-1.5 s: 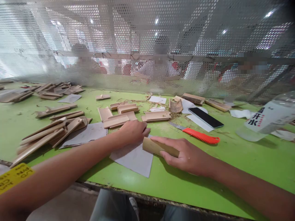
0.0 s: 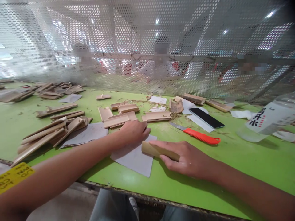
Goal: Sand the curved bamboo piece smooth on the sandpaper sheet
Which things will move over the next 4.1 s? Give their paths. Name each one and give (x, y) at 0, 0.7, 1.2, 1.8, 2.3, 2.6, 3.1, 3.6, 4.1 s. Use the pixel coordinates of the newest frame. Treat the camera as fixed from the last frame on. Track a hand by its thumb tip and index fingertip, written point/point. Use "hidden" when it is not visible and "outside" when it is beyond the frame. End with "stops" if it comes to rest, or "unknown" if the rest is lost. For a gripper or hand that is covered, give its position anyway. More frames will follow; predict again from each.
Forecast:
curved bamboo piece: (160, 152) (160, 152) (160, 152) (161, 149) (160, 149) (161, 147) (160, 152) (162, 146) (159, 156)

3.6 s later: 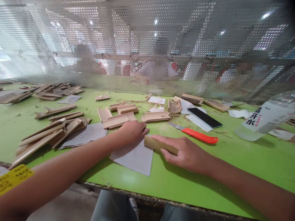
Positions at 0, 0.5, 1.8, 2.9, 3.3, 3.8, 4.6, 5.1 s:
curved bamboo piece: (161, 146) (158, 156) (157, 161) (161, 145) (160, 153) (158, 154) (160, 146) (160, 151)
right hand: (163, 154)/(149, 139) (163, 160)/(147, 145) (166, 165)/(146, 149) (166, 157)/(150, 141) (166, 161)/(149, 144) (159, 155)/(149, 145) (160, 152)/(150, 142) (161, 153)/(149, 143)

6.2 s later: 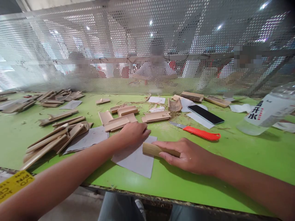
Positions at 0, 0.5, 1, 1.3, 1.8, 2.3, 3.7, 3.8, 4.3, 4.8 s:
right hand: (162, 155)/(150, 145) (162, 156)/(151, 148) (162, 154)/(151, 147) (163, 155)/(151, 147) (162, 154)/(152, 149) (162, 155)/(153, 151) (163, 154)/(154, 150) (162, 155)/(153, 152) (163, 158)/(153, 155) (163, 156)/(158, 155)

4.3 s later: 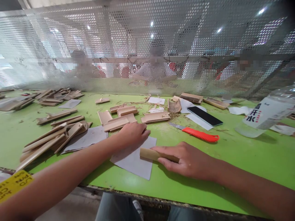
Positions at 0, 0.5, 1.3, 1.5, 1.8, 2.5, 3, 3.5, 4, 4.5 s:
curved bamboo piece: (159, 157) (160, 152) (160, 152) (160, 151) (160, 151) (160, 151) (160, 149) (159, 155) (159, 151) (160, 151)
right hand: (162, 159)/(151, 156) (162, 157)/(157, 156) (162, 156)/(158, 158) (162, 156)/(158, 158) (162, 156)/(159, 158) (161, 156)/(157, 157) (160, 155)/(161, 158) stops

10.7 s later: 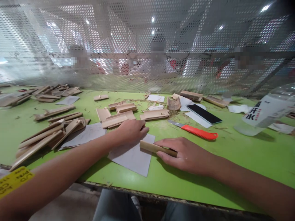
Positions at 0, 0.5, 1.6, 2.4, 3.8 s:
right hand: (159, 155)/(155, 154) (160, 155)/(154, 153) (159, 155)/(155, 154) (158, 155)/(155, 154) (159, 153)/(150, 148)

